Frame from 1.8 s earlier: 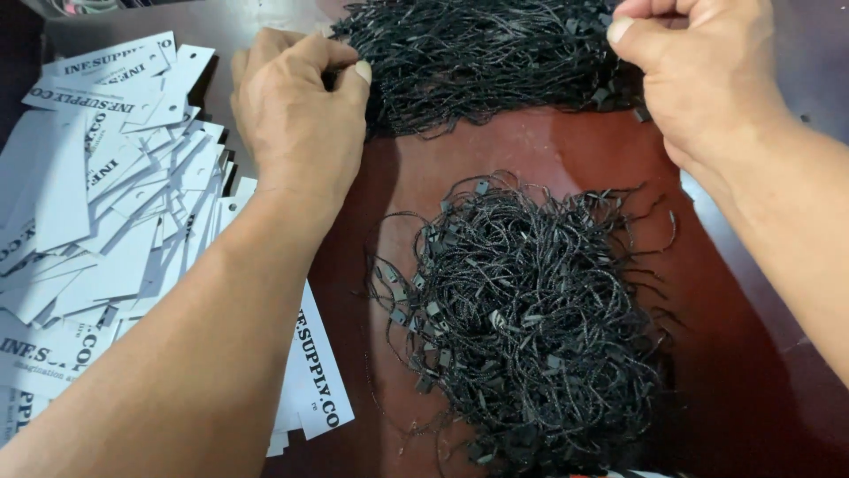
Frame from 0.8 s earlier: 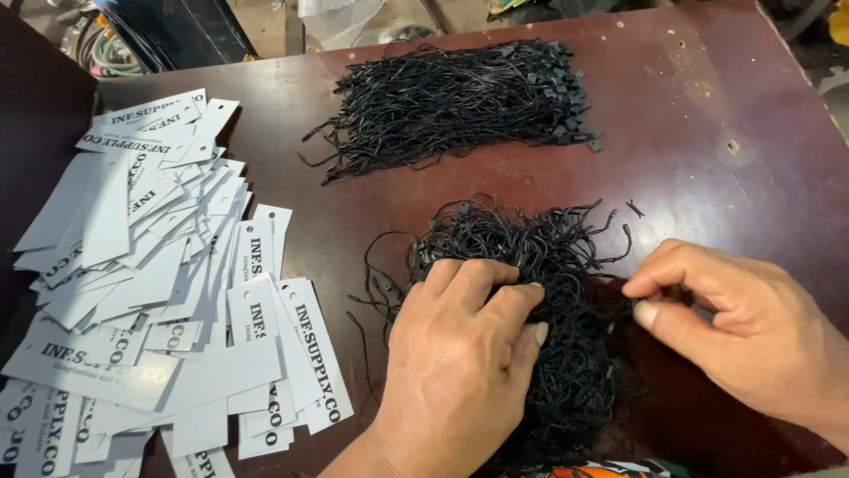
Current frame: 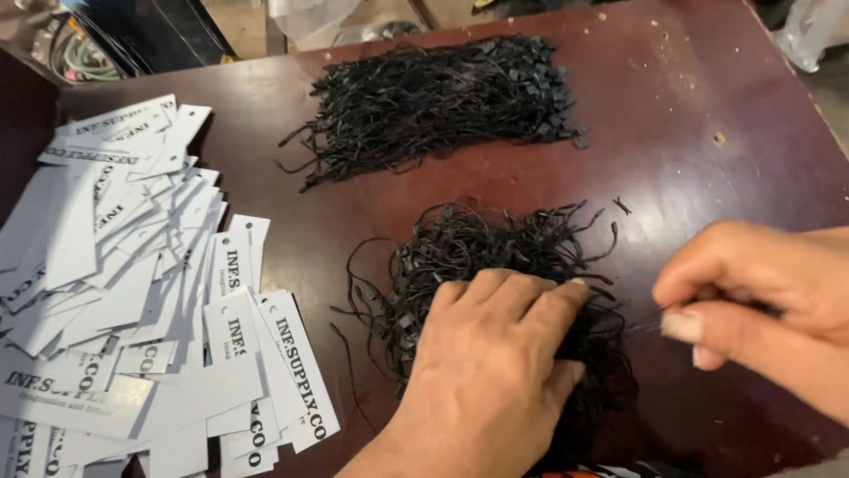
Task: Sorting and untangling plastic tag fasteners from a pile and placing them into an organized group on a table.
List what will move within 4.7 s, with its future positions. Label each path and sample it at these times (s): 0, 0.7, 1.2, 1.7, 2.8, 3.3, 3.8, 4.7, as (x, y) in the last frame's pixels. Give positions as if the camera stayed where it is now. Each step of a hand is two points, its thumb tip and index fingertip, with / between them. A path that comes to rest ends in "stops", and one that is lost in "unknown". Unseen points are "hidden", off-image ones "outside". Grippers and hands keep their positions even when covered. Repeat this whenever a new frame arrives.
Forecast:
black string tag fastener: (643, 325) (645, 299) (694, 237) (702, 253) (483, 223) (443, 91) (451, 90) hidden
left hand: (575, 372)/(582, 279) (705, 371)/(680, 275) (635, 309)/(641, 330) (720, 348)/(670, 273) (345, 243)/(363, 274) (332, 107)/(334, 115) (336, 121)/(323, 101) (549, 338)/(525, 310)
right hand: (669, 321)/(663, 306) (699, 260)/(668, 252) (753, 166)/(745, 135) (726, 214)/(713, 188) (613, 184)/(617, 175) (548, 64)/(584, 64) (568, 71)/(574, 55) (606, 307)/(613, 303)

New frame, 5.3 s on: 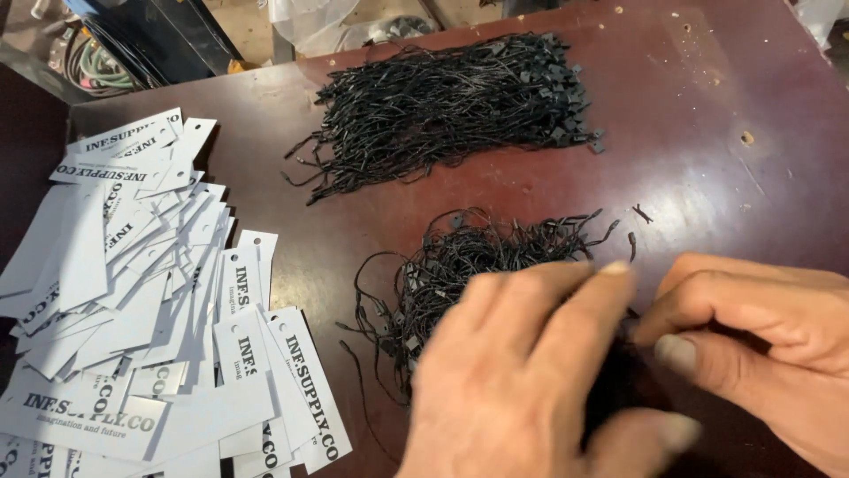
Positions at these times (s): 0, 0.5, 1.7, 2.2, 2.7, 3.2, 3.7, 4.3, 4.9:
black string tag fastener: (634, 340) (769, 294) (537, 312) (508, 294) (478, 117) (459, 116) (460, 118) hidden hidden
left hand: (678, 406)/(618, 267) (668, 419)/(682, 401) (422, 336)/(425, 350) (369, 302)/(371, 311) (342, 144)/(347, 157) (351, 144)/(352, 152) (348, 152)/(351, 155) (480, 282)/(479, 272) (523, 344)/(513, 333)
right hand: (651, 343)/(639, 355) outside/(848, 193) (664, 288)/(663, 271) (648, 283)/(650, 269) (612, 96)/(617, 95) (563, 91)/(565, 78) (570, 91)/(565, 84) (626, 292)/(614, 288) (633, 348)/(634, 350)

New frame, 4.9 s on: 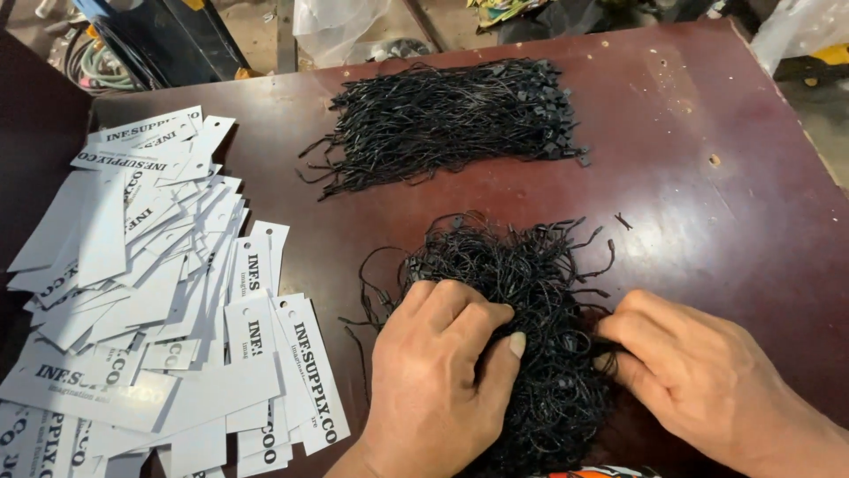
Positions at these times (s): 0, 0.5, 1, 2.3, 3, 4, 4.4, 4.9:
black string tag fastener: (597, 345) (625, 333) (635, 319) (690, 282) (624, 330) (634, 326) (662, 336) (627, 314)
left hand: (517, 328)/(509, 318) (515, 329)/(509, 317) (517, 332)/(511, 314) (653, 377)/(659, 376) (709, 294)/(686, 290) (672, 420)/(678, 388) (695, 439)/(685, 448) (680, 386)/(652, 292)
right hand: (614, 344)/(614, 346) (653, 322)/(629, 316) (692, 292)/(658, 280) (750, 177)/(758, 183) (619, 260)/(617, 263) (636, 233)/(625, 245) (641, 238)/(629, 254) (644, 281)/(630, 271)

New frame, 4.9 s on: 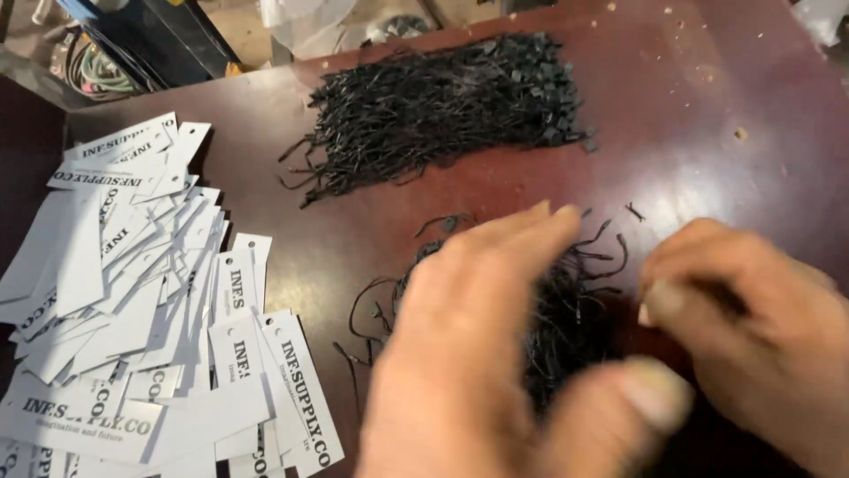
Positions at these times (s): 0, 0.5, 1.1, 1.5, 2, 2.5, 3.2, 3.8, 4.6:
black string tag fastener: (642, 325) (541, 292) (449, 119) (449, 112) hidden hidden hidden hidden hidden
black string tag fastener: hidden hidden hidden hidden hidden (525, 349) (596, 357) stops
left hand: (705, 442)/(670, 311) (427, 324)/(421, 308) (307, 164)/(304, 169) (334, 148)/(329, 153) (314, 152)/(317, 149) (477, 332)/(476, 312) (587, 412)/(584, 319) (567, 375)/(547, 406) (566, 418)/(567, 394)
right hand: (661, 288)/(645, 276) (690, 236)/(690, 225) (584, 82)/(579, 77) (554, 77)/(550, 76) (597, 76)/(587, 61) (532, 354)/(532, 352) (620, 352)/(592, 341) (621, 375)/(596, 330) (570, 394)/(585, 361)

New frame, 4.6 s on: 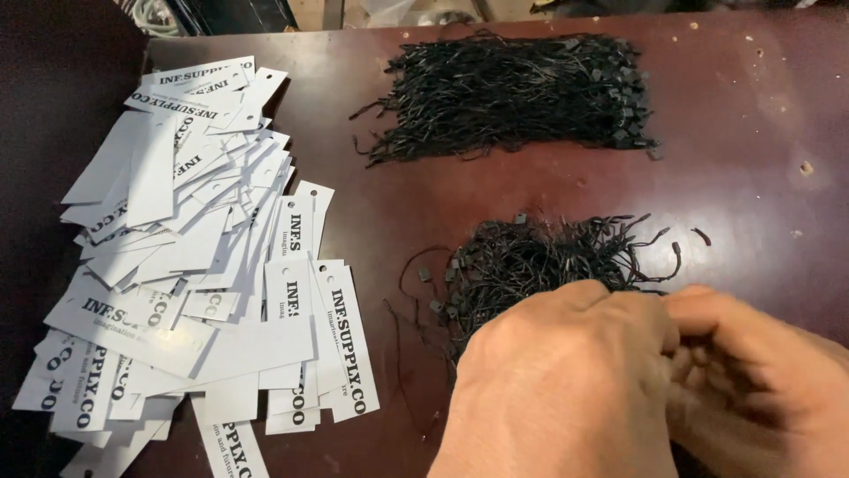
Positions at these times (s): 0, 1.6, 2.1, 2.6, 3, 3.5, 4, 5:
black string tag fastener: (671, 343) hidden hidden (615, 212) (549, 98) (537, 93) hidden hidden
left hand: (637, 393)/(636, 373) (596, 398)/(592, 256) (680, 413)/(657, 305) (463, 226)/(468, 250) (437, 98)/(430, 114) (430, 93)/(430, 94) (570, 270)/(559, 239) (545, 300)/(544, 283)

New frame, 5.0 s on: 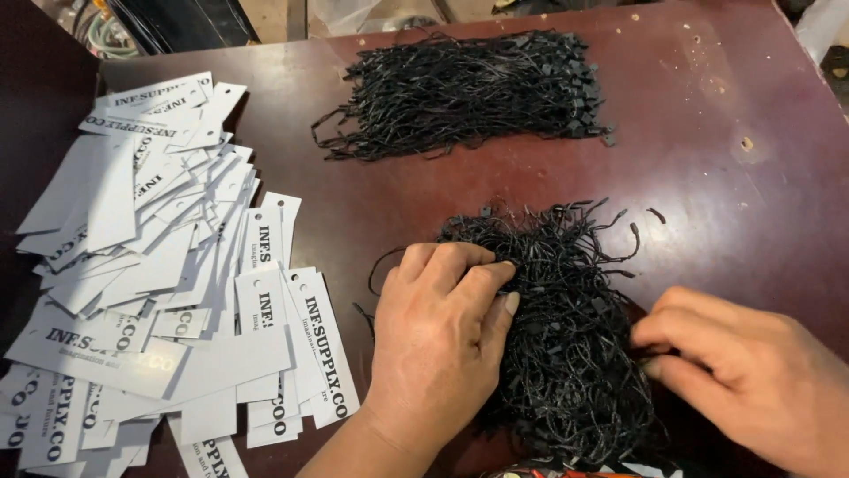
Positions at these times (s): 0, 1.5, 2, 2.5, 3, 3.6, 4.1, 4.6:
black string tag fastener: (637, 353) (652, 232) (615, 235) (601, 223) (516, 172) (501, 127) (490, 108) hidden
left hand: (512, 287)/(508, 271) (571, 272)/(545, 196) (616, 261)/(597, 217) (577, 280)/(601, 289) (398, 185)/(411, 192) (377, 125)/(386, 137) (373, 125)/(382, 135) (374, 133)/(368, 116)
right hand: (652, 354)/(643, 339) (682, 202)/(684, 187) (630, 184)/(617, 174) (608, 181)/(600, 162) (634, 169)/(633, 158) (628, 121)/(624, 115) (601, 97)/(599, 89) (625, 100)/(617, 81)

